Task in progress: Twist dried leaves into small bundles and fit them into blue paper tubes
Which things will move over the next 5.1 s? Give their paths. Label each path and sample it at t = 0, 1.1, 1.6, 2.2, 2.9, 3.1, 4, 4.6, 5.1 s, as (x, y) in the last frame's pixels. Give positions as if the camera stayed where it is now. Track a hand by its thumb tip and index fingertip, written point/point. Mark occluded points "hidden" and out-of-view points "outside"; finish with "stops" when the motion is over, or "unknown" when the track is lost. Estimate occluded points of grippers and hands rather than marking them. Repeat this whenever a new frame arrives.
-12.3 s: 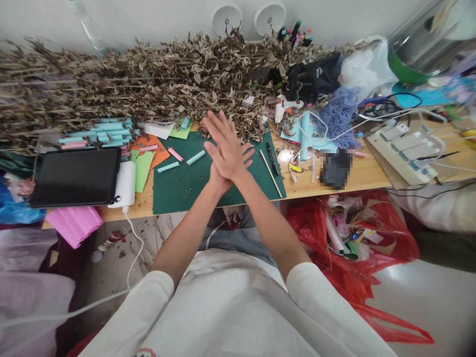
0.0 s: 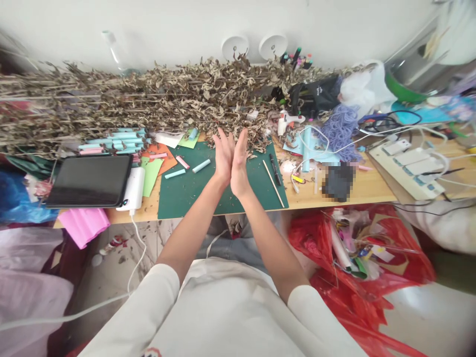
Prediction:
right hand: (238, 152)/(247, 122) (249, 149)/(242, 129) (242, 177)/(236, 172) (241, 176)/(234, 172) (242, 175)/(239, 176) stops

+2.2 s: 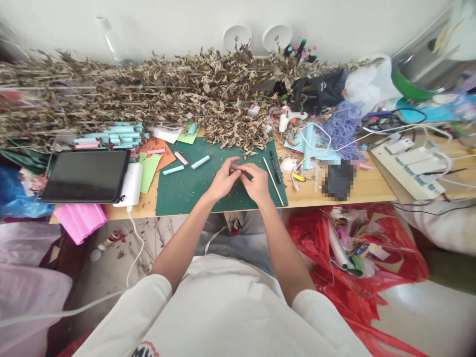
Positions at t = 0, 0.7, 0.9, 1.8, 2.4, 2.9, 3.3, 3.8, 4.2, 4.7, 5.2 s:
left hand: (241, 172)/(242, 161) (237, 175)/(239, 170) (234, 173)/(235, 171) stops
right hand: (240, 173)/(233, 169) (241, 172)/(237, 174) (242, 172)/(238, 173) (242, 173)/(239, 173) (245, 172)/(242, 173) (243, 173)/(240, 173) (240, 173)/(237, 173) (241, 173)/(238, 170) (243, 173)/(240, 173) (240, 174)/(237, 174) (241, 174)/(236, 173)

